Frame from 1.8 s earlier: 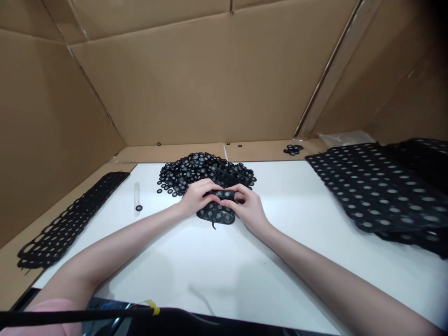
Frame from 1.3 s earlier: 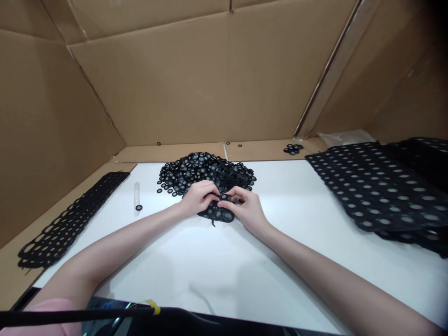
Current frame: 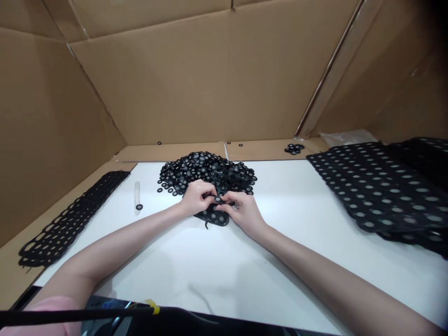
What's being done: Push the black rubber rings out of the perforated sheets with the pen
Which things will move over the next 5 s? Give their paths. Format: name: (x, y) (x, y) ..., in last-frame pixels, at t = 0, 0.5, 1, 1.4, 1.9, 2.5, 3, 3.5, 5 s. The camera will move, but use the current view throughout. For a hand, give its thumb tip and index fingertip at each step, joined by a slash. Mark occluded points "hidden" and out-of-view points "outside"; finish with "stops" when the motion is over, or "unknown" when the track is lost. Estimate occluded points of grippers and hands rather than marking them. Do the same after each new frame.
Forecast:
left hand: (213, 196)/(213, 200) (222, 195)/(224, 194) (220, 186)/(218, 188) (210, 174)/(209, 174) (217, 185)/(217, 186) (220, 201)/(220, 191) (209, 175)/(210, 180) (188, 160)/(191, 156) (221, 160)/(221, 159)
right hand: (217, 204)/(221, 207) (221, 200)/(223, 202) (220, 199)/(224, 197) (221, 201)/(223, 193) (221, 201)/(223, 192) (223, 197)/(226, 199) (224, 200)/(227, 205) (221, 201)/(221, 203) (221, 203)/(219, 183)

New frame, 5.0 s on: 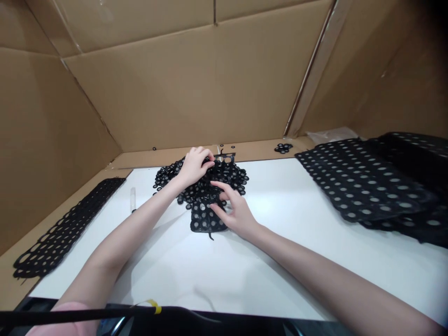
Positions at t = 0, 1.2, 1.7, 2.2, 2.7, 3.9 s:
small black perforated rubber sheet: (208, 217) (213, 200) (214, 201) (214, 201) (216, 202) (206, 206)
left hand: (213, 162)/(212, 161) (211, 196)/(213, 196) (207, 197)/(211, 199) (217, 201)/(214, 202) (219, 203)/(219, 198) (184, 162)/(183, 164)
right hand: (214, 203)/(212, 184) (215, 199)/(219, 199) (212, 201)/(217, 201) (215, 201)/(220, 202) (219, 202)/(223, 204) (213, 210)/(213, 201)

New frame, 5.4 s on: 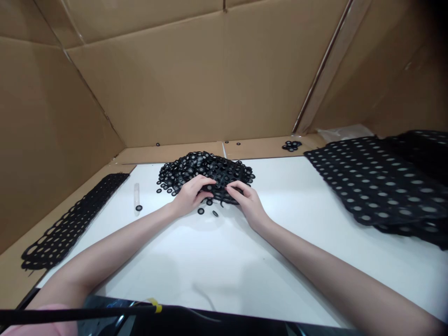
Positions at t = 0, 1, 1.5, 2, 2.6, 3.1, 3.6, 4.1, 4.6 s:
small black perforated rubber sheet: (221, 194) (222, 195) (221, 198) (221, 198) (225, 199) stops
left hand: (212, 194)/(216, 184) (207, 187)/(208, 181) (210, 192)/(211, 196) (217, 194)/(217, 193) (211, 181)/(207, 180) (193, 158)/(192, 155) (194, 167)/(198, 164) (223, 204)/(225, 190) (217, 195)/(218, 196)
right hand: (227, 188)/(227, 192) (216, 202)/(219, 193) (217, 199)/(218, 200) (217, 200)/(222, 204) (218, 199)/(225, 204) (218, 199)/(221, 201) (224, 189)/(224, 189) (225, 188)/(229, 189) (216, 205)/(221, 193)

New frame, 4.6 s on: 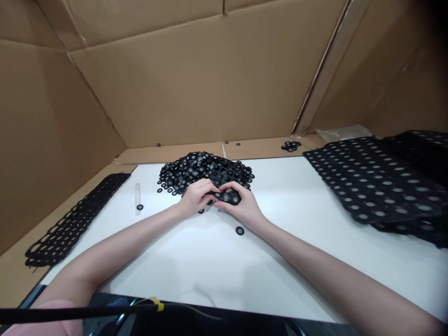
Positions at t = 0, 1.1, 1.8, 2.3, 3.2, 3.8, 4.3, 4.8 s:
left hand: (217, 194)/(218, 195) (213, 194)/(213, 199) (219, 190)/(214, 193) (189, 153)/(186, 153) (190, 158)/(191, 156) (224, 201)/(225, 195) (226, 203)/(227, 195) (223, 195)/(223, 198)
right hand: (216, 204)/(220, 192) (216, 204)/(218, 194) (216, 202)/(217, 190) (218, 204)/(216, 193) (216, 203)/(217, 194) (217, 203)/(220, 199) (215, 204)/(220, 200) (218, 207)/(216, 180)

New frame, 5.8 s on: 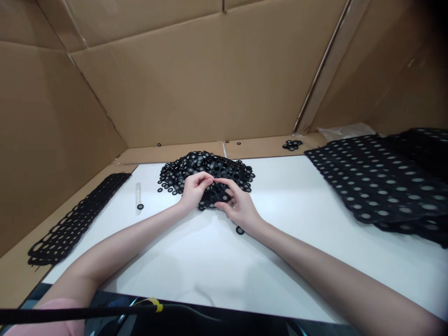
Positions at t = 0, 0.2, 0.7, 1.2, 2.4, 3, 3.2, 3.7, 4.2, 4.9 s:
left hand: (212, 179)/(213, 183) (212, 178)/(213, 183) (212, 178)/(214, 182) (213, 175)/(216, 179) (192, 162)/(194, 162) (199, 168)/(203, 169) (217, 191)/(218, 183) (213, 188)/(216, 181) (221, 198)/(222, 186) (215, 192)/(224, 190)
right hand: (218, 203)/(215, 183) (218, 202)/(215, 184) (220, 202)/(216, 192) (221, 200)/(220, 197) (218, 205)/(221, 202) (220, 196)/(226, 193) (227, 187)/(234, 185) (219, 194)/(224, 199) (220, 196)/(221, 201) (222, 197)/(224, 204)

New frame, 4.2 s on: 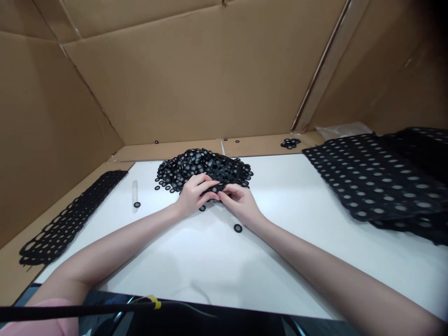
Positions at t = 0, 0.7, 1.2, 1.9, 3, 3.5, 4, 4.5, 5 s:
left hand: (219, 196)/(220, 184) (213, 190)/(223, 188) (214, 190)/(223, 187) (214, 190)/(223, 189) (217, 193)/(223, 192) (217, 194)/(222, 194) (215, 191)/(220, 192) (207, 176)/(210, 180) (208, 174)/(209, 177)

